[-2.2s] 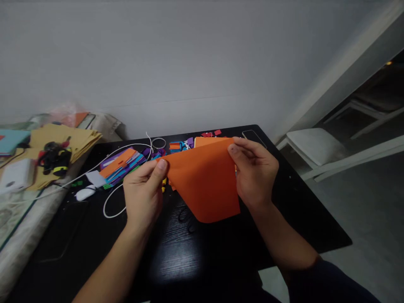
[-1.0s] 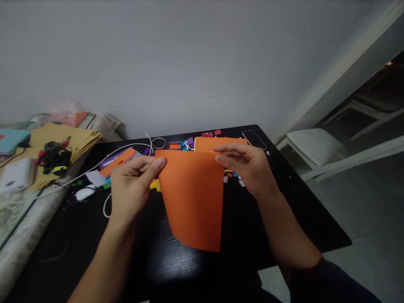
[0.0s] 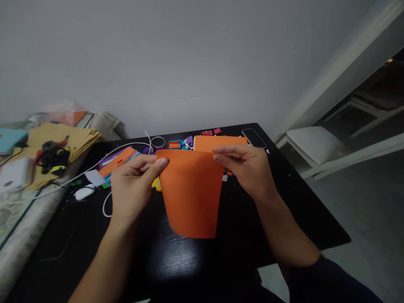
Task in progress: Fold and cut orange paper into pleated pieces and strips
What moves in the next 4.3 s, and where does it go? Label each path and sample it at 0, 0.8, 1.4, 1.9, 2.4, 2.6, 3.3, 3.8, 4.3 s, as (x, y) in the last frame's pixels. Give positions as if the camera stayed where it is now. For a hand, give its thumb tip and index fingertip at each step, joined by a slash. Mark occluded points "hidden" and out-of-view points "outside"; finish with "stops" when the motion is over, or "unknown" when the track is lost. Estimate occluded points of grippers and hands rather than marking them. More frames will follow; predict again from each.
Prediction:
orange paper sheet: (191, 192) (189, 193) (189, 196) (202, 177) (201, 203) (198, 184) (188, 193) (188, 188) (189, 188)
right hand: (212, 156)/(213, 149) (207, 160)/(208, 153) (205, 167)/(204, 158) (219, 147)/(223, 153) (192, 188)/(191, 176) (199, 168)/(204, 161) (197, 172)/(189, 162) stops

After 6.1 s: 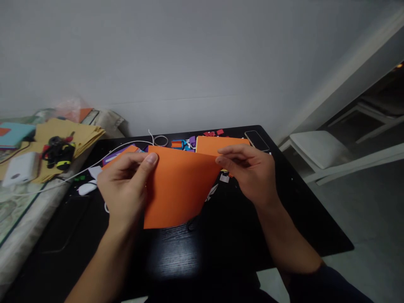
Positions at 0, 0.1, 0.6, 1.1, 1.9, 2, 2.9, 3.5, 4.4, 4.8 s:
orange paper sheet: (180, 185) (181, 191) (181, 183) (192, 241) (164, 245) (161, 242) (173, 236) (178, 233) stops
black-handled scissors: (201, 213) (201, 213) (201, 213) (205, 205) (208, 198) (210, 195) (227, 191) stops
right hand: (214, 158)/(218, 152) (213, 158)/(217, 152) (210, 157)/(211, 157) (186, 199)/(193, 201) (201, 211)/(194, 205) (201, 210)/(196, 204) (206, 225)/(199, 227) (191, 249)/(190, 250) (192, 225)/(188, 217) (194, 224)/(190, 216)

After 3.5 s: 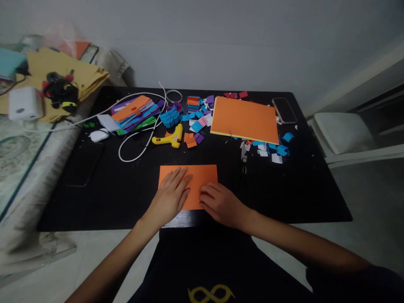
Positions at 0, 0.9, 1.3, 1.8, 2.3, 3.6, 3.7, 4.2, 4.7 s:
left hand: (188, 190)/(191, 176) (198, 184)/(195, 168) (183, 181)/(178, 166) (173, 182)/(167, 167) (173, 183)/(166, 167) (173, 183)/(166, 166) (172, 183)/(166, 166) (200, 168)/(198, 172) (182, 165)/(180, 169)
right hand: (202, 201)/(200, 201) (204, 182)/(200, 175) (206, 181)/(202, 175) (181, 172)/(181, 172) (175, 164)/(179, 167) (217, 163)/(218, 169) (220, 163)/(221, 169) (206, 174)/(203, 171) (206, 175)/(203, 171)

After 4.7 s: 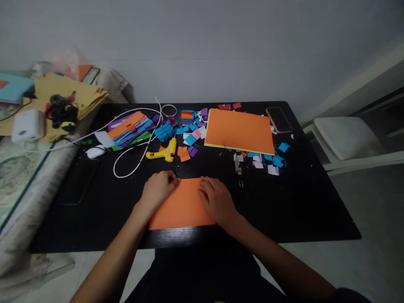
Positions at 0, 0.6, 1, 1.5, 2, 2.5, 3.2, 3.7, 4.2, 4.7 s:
left hand: (176, 179)/(174, 183) (145, 181)/(144, 184) (144, 200)/(145, 206) (123, 185)/(132, 187) (116, 185)/(122, 186) (83, 254)/(120, 226) (172, 194)/(176, 188) (175, 190)/(178, 190) (171, 184)/(172, 189) (171, 184)/(172, 189)
right hand: (201, 189)/(197, 185) (203, 203)/(199, 193) (208, 235)/(197, 210) (208, 232)/(197, 209) (208, 230)/(197, 209) (208, 230)/(197, 210) (205, 219)/(199, 210) stops

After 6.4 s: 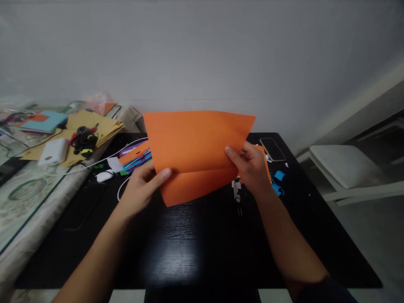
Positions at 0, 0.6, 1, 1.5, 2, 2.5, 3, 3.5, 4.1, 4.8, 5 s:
orange paper sheet: (197, 156) (202, 162) (207, 164) (201, 200) (204, 218) (191, 222) stops
left hand: (170, 171)/(175, 164) (175, 150)/(157, 133) (183, 162)/(177, 148) (193, 179)/(195, 184) (194, 182)/(190, 193) (170, 202)/(167, 194) (191, 220)/(191, 203) (192, 215)/(189, 199) (176, 216)/(173, 200) stops
right hand: (225, 147)/(222, 143) (231, 151)/(239, 131) (235, 162)/(239, 144) (223, 175)/(223, 172) (218, 192)/(218, 196) (218, 201)/(214, 201) (196, 213)/(189, 202) (208, 208)/(202, 197) (191, 205)/(188, 205) (205, 200)/(199, 195) (208, 197)/(206, 196)

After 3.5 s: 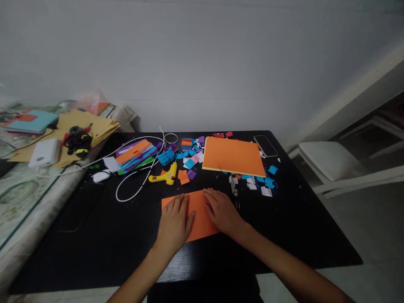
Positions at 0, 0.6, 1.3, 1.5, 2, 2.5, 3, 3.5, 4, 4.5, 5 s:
left hand: (192, 210)/(188, 195) (176, 212)/(172, 198) stops
right hand: (208, 203)/(201, 193) (191, 202)/(187, 201) (204, 196)/(198, 191) (207, 193)/(205, 192) (180, 201)/(182, 201) (207, 191)/(208, 195) (183, 194)/(187, 192) (186, 191)/(192, 192) (202, 188)/(206, 189) (211, 185)/(216, 189) (213, 184)/(218, 190)

